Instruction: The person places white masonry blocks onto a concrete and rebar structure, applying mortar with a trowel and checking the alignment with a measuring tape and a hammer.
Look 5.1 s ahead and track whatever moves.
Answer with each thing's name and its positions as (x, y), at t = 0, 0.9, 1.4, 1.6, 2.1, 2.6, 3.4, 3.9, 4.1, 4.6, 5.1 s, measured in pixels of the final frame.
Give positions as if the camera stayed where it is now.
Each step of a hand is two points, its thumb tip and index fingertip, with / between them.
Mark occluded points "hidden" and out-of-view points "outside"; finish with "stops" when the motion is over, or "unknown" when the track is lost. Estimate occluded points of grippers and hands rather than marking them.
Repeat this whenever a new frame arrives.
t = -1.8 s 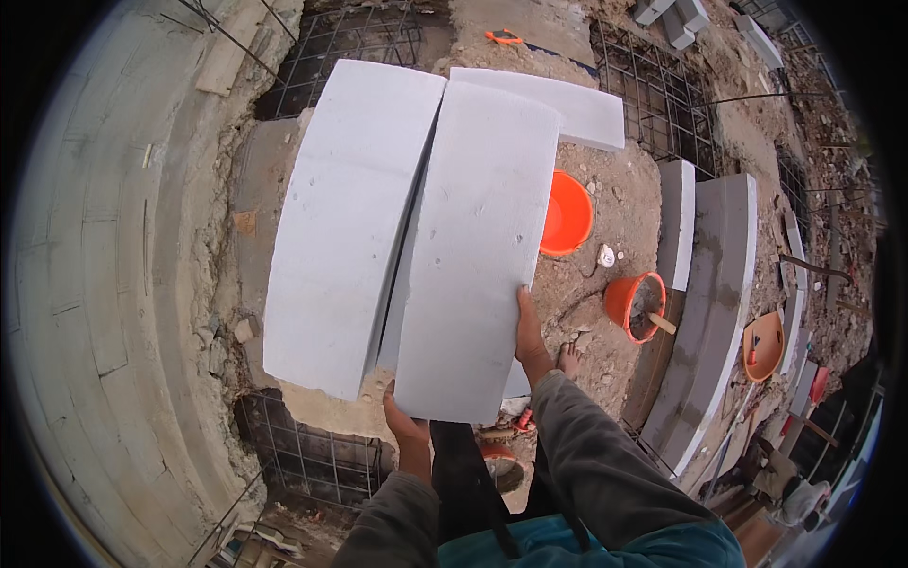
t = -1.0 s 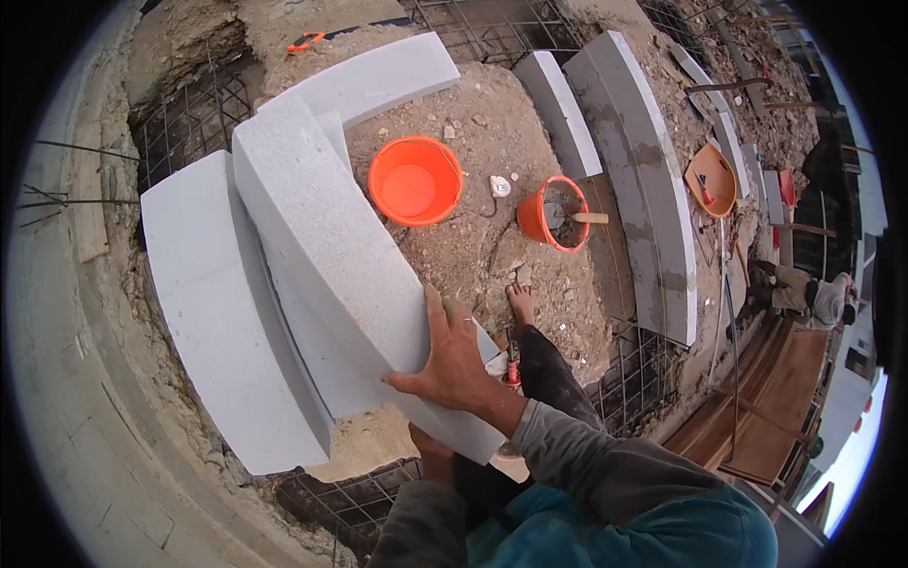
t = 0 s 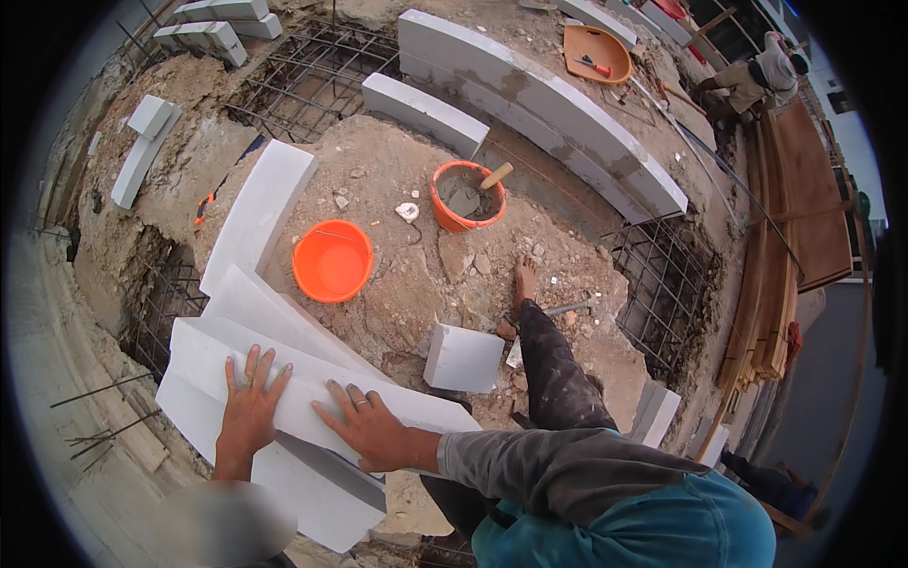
long white masonry block: (305, 398) (506, 325) (623, 232) (619, 227) (592, 238) (572, 240) (569, 239) (569, 233) (573, 221) (574, 181) (550, 179)
left hand: (267, 409)/(284, 369) (436, 392)/(436, 306) (588, 262)/(608, 208) (595, 247)/(618, 209) (574, 243)/(595, 221) (555, 244)/(575, 225) (544, 226)/(564, 217) (541, 223)/(564, 212) (542, 210)/(567, 199) (541, 171)/(566, 160) (514, 171)/(538, 157)
right hand: (367, 462)/(317, 402) (564, 384)/(497, 333) (664, 290)/(638, 235) (655, 293)/(641, 232) (611, 281)/(604, 241) (590, 269)/(586, 241) (592, 282)/(595, 249) (597, 278)/(599, 245) (604, 270)/(606, 234) (606, 223)/(606, 190) (577, 213)/(575, 183)

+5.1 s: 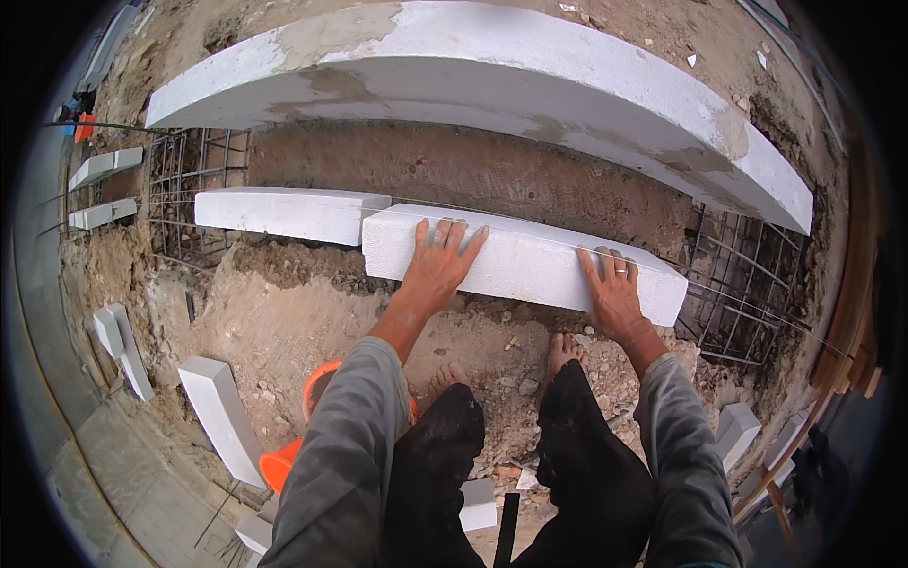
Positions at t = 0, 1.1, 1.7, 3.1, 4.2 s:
long white masonry block: (525, 261) (498, 254) (499, 239) stops
orange mortar bucket with a wooden-handled tool: (333, 390) (333, 390) (333, 390) (333, 390) (263, 392)
left hand: (447, 273)/(482, 227) (424, 271)/(454, 223) (435, 247)/(462, 207) (345, 287)/(308, 254) (287, 421)/(294, 422)
right hand: (597, 305)/(584, 247) (560, 302)/(549, 243) (564, 283)/(551, 226) (588, 331)/(591, 281) (639, 439)/(640, 405)

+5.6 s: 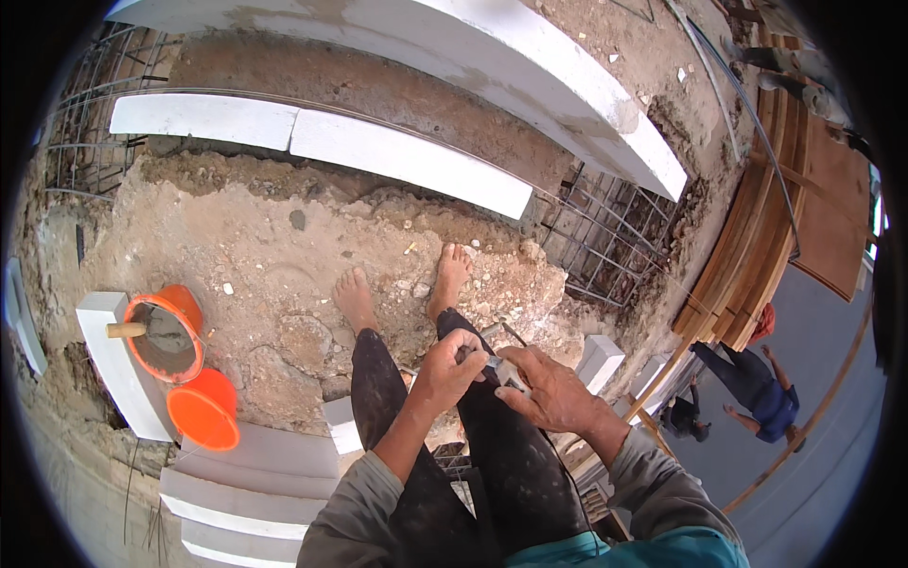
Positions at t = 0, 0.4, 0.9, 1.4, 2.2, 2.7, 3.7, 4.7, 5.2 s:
long white masonry block: (411, 159) (411, 159) (411, 159) (411, 159) (411, 159) (411, 159) (416, 166) (397, 293) (395, 302)
white tape measure: (509, 375) (689, 371) (666, 281) (658, 272) (359, 373) (246, 363) hidden (232, 354) (232, 354)
left hand: (486, 353)/(483, 352) (408, 271)/(408, 270) (422, 319)/(424, 311) (421, 318)/(426, 309) (341, 371)/(354, 348) (252, 356)/(231, 359) (354, 126)/(303, 168) (309, 271)/(269, 329) (316, 292)/(281, 336)
right hand: (505, 396)/(506, 352) (702, 384)/(707, 351) (677, 282)/(685, 254) (670, 269)/(678, 241) (346, 396)/(341, 359) (452, 251)/(459, 215) (475, 207)/(471, 163) (451, 328)/(451, 292) (450, 343)/(448, 306)

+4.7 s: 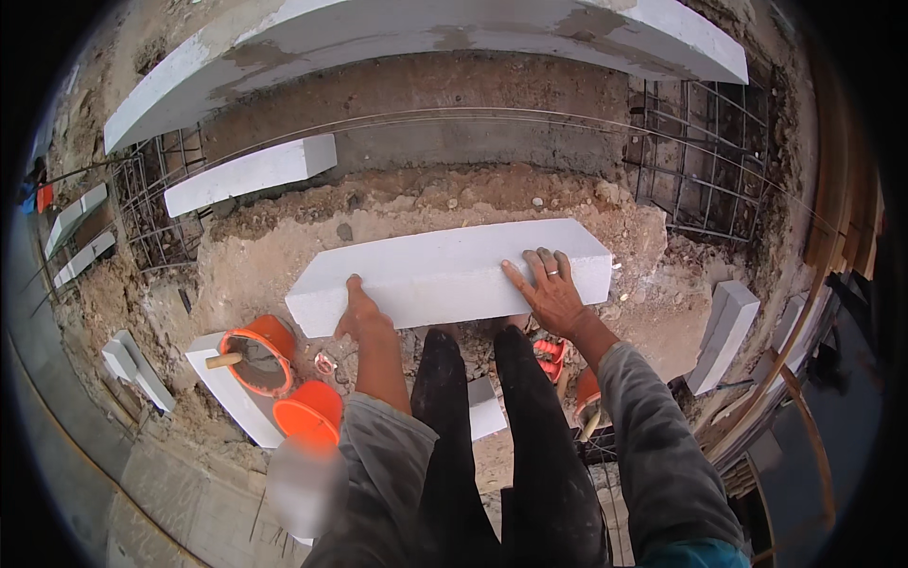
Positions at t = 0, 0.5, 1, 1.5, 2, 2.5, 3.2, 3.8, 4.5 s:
long white masonry block: (451, 275) (455, 282) (459, 295) (461, 300) (457, 302) (468, 307) (470, 259) (486, 272) (486, 272)
left hand: (356, 274)/(336, 335) (365, 292)/(352, 339) (363, 338)/(372, 330) (351, 341)/(366, 319) (303, 314)/(300, 320) (278, 314)/(289, 307) (300, 288)/(296, 288) (430, 384)/(426, 362) (592, 416)/(589, 407)
right hand: (523, 302)/(504, 261) (528, 319)/(510, 278) (526, 338)/(511, 309) (531, 330)/(546, 299) (586, 258)/(589, 263) (634, 290)/(620, 284) (603, 317)/(608, 306) (563, 441)/(563, 441) (577, 434)/(586, 429)

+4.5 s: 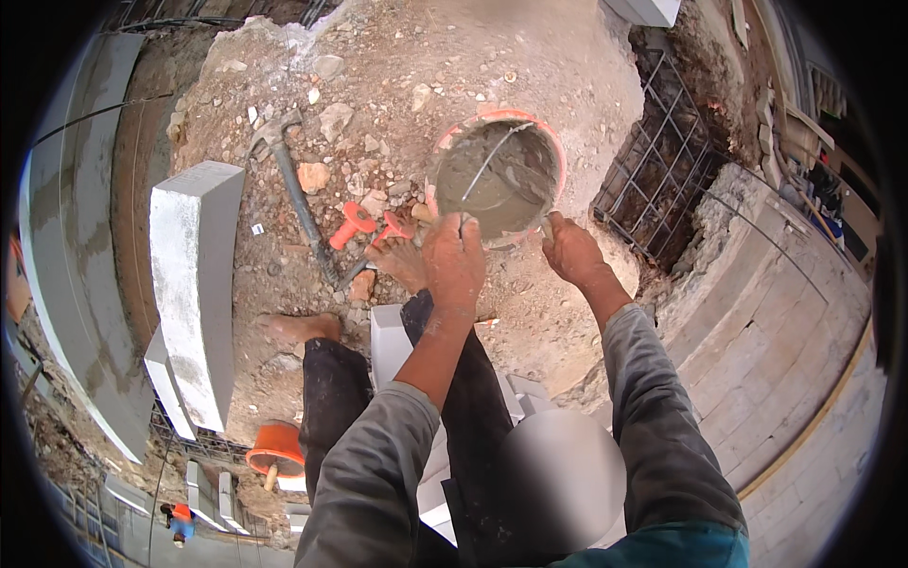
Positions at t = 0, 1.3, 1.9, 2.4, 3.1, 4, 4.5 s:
wooden-handled trowel: (533, 202) (234, 267) (228, 268) (237, 265) (228, 309) (233, 348) (254, 207)
left hand: (480, 230)/(467, 222) (330, 460)/(319, 442) (357, 491)/(339, 476) (360, 484)/(343, 470) (362, 482)/(346, 471) (355, 483)/(340, 471) (376, 473)/(360, 464)
right hand: (546, 246)/(555, 225) (304, 267)/(267, 246) (267, 304)/(256, 266) (258, 300)/(262, 265) (242, 341)/(251, 309) (257, 376)/(257, 346) (292, 263)/(294, 224)

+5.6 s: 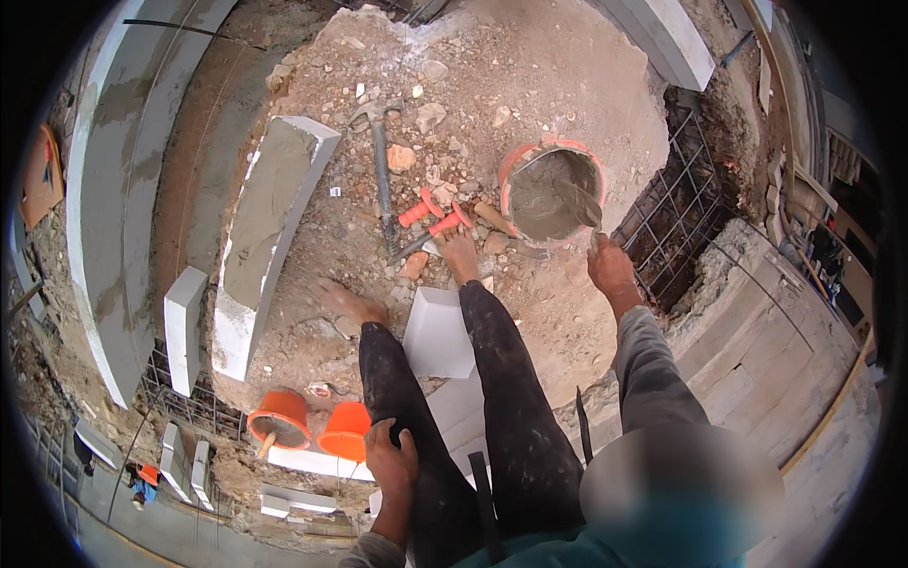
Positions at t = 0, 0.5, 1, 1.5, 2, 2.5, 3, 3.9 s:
wooden-handled trowel: (585, 212) (534, 221) (519, 243) (257, 297) (276, 335) (264, 359) (276, 295) (266, 315)
left hand: (404, 433)/(392, 423) (412, 439)/(398, 425) (379, 484)/(361, 473) (380, 445)/(362, 435) (351, 449)/(337, 437) (333, 455)/(321, 444) stops
right hand: (587, 254)/(595, 243) (545, 247)/(545, 238) (557, 281)/(550, 260) (311, 309)/(292, 287) (296, 350)/(303, 332) (279, 378)/(286, 368) (300, 323)/(312, 321) (300, 344)/(303, 320)

